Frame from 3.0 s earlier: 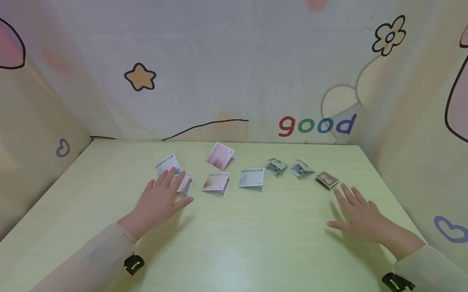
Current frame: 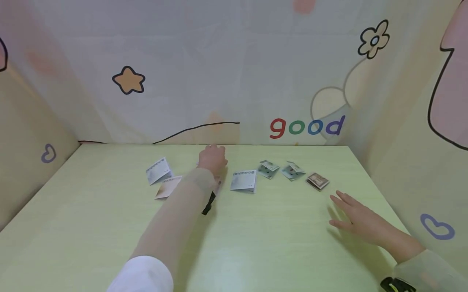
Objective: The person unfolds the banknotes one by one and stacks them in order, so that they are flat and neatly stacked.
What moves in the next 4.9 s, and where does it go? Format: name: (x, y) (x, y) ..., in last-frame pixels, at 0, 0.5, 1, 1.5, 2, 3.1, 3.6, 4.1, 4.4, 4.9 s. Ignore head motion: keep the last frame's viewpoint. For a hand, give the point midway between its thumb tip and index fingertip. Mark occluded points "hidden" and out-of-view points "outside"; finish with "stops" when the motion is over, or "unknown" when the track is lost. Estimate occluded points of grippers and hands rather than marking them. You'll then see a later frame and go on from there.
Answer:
pink 100 banknote: hidden (216, 162) (208, 157) (211, 153) (217, 161) (245, 189) (246, 201) (250, 219) (252, 224) (250, 223)
left hand: (227, 156) (209, 147) (195, 150) (196, 153) (201, 159) (223, 183) (223, 200) (227, 209) (231, 218) (228, 222)

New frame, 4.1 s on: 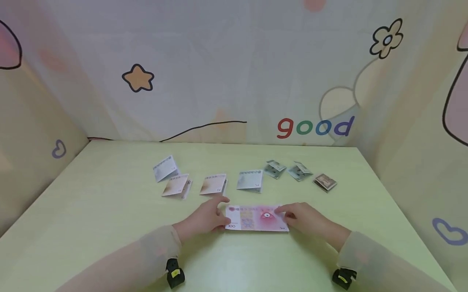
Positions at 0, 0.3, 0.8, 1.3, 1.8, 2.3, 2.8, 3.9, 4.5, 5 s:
left hand: (233, 208) (237, 217) (234, 221) (235, 220) (205, 194) (177, 170) (177, 169) (173, 164) (175, 162) (156, 161)
right hand: (278, 211) (281, 216) (270, 225) (264, 233) (261, 235) stops

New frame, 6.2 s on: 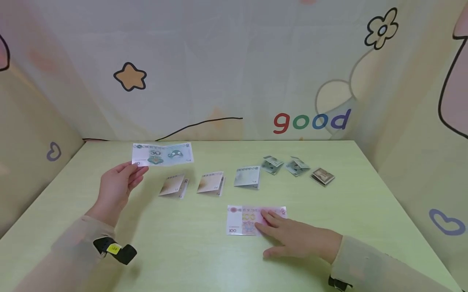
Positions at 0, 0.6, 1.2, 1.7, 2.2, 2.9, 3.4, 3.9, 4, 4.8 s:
green 50 banknote: (162, 153) (197, 173) (219, 187) (235, 198) (243, 203) (249, 207) (255, 211) (257, 217) stops
left hand: (144, 160) (177, 176) (197, 188) (212, 195) (219, 199) (224, 205) (230, 211) (232, 217) (233, 218) (232, 221)
right hand: (259, 233) (259, 232) (260, 215) (266, 198) (270, 198) (275, 200) (280, 203) (280, 205) (281, 210) (279, 214)

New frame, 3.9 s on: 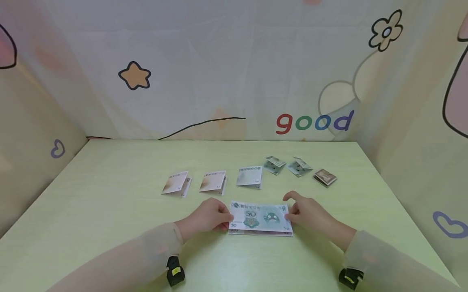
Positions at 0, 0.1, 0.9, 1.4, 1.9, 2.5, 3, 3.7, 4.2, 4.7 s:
left hand: (234, 216) (235, 218) (234, 220) (233, 216) (241, 218) (248, 235) (247, 219) (252, 182) (254, 178) (257, 178)
right hand: (283, 206) (283, 210) (281, 215) (280, 215) (268, 226) (258, 235) (257, 238) (257, 239) unknown

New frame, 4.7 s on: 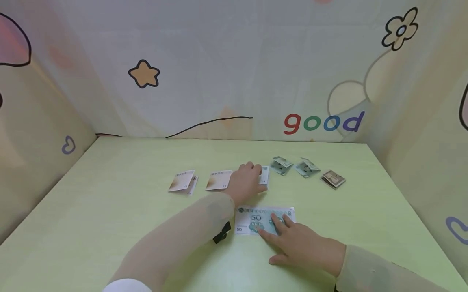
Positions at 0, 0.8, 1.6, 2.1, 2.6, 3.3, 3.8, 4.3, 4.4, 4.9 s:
green 50 banknote: (263, 175) (256, 174) (251, 178) (249, 190) (248, 189) (256, 194) (259, 199) (264, 210) (265, 210) (267, 217)
left hand: (264, 178) (250, 170) (233, 171) (230, 185) (228, 187) (235, 193) (233, 198) (237, 212) (237, 213) (239, 218)
right hand: (264, 238) (264, 238) (261, 236) (261, 236) (274, 211) (285, 194) (287, 199) (291, 208) (292, 208) (292, 214)

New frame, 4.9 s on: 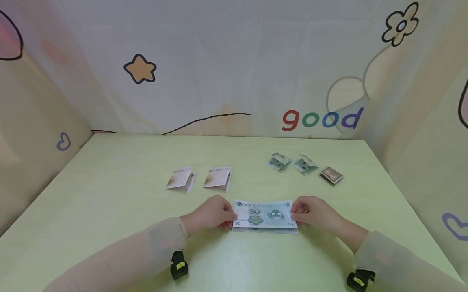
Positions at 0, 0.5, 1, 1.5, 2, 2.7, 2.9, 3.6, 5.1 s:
left hand: (237, 215) (237, 218) (237, 215) (249, 215) (250, 214) (221, 189) (211, 183) (191, 179) (166, 170)
right hand: (290, 211) (288, 214) (285, 215) (281, 218) (264, 232) (265, 234) (265, 234) (264, 235) (262, 230)

